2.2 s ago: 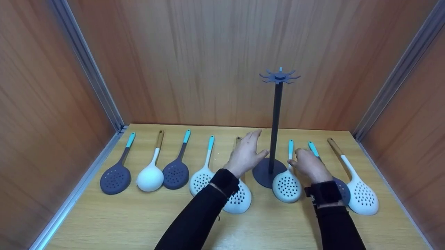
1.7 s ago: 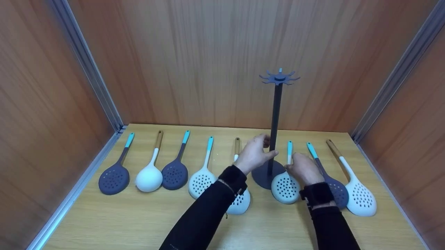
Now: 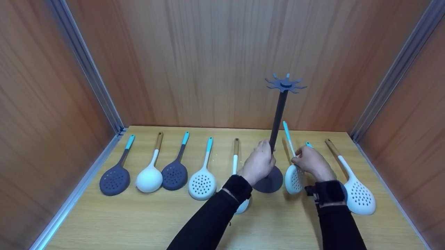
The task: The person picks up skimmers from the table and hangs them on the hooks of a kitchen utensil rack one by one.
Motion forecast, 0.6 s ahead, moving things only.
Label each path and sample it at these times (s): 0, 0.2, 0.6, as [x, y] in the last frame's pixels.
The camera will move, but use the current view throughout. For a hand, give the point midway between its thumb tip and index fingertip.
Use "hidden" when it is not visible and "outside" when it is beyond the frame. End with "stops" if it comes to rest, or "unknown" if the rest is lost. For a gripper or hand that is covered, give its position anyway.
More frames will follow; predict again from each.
white skimmer with turquoise handle: hidden [294, 156] [296, 147]

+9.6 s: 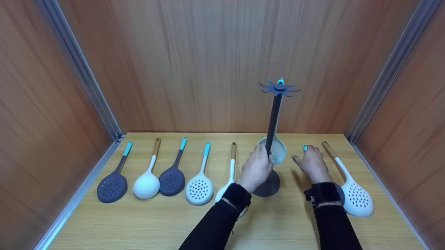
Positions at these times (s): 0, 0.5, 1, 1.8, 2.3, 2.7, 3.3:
dark gray skimmer with turquoise handle: [337, 188] [337, 188] [323, 176] [322, 176] [319, 173] [316, 166] [315, 156]
right hand: [297, 152] [300, 158] [301, 161] [303, 161] [303, 159] [301, 156] [304, 146]

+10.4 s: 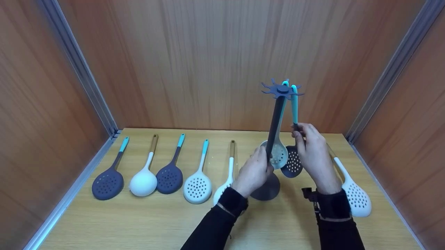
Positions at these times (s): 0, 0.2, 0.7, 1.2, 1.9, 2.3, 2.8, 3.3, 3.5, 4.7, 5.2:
white skimmer with wooden handle: [348, 178] [348, 178] [348, 178] [348, 178] [348, 178] [348, 178] [348, 178] [347, 179] [348, 179] [344, 178] [337, 176]
right hand: [292, 130] [293, 130] [302, 129] [307, 133] [314, 140] [314, 145] [314, 148] [318, 157] [313, 163] [322, 161] [316, 165]

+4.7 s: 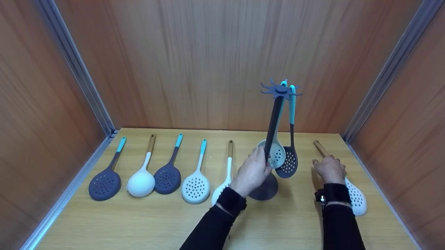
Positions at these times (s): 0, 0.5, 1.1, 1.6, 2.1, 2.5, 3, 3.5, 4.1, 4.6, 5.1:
white skimmer with wooden handle: [341, 177] [335, 176] [333, 176] [332, 176] [332, 176] [331, 173] [329, 165] [329, 158] [327, 150] [327, 143] [325, 140]
right hand: [320, 161] [314, 164] [314, 164] [312, 165] [312, 166] [314, 164] [314, 157] [315, 149] [318, 143] [320, 136] [317, 134]

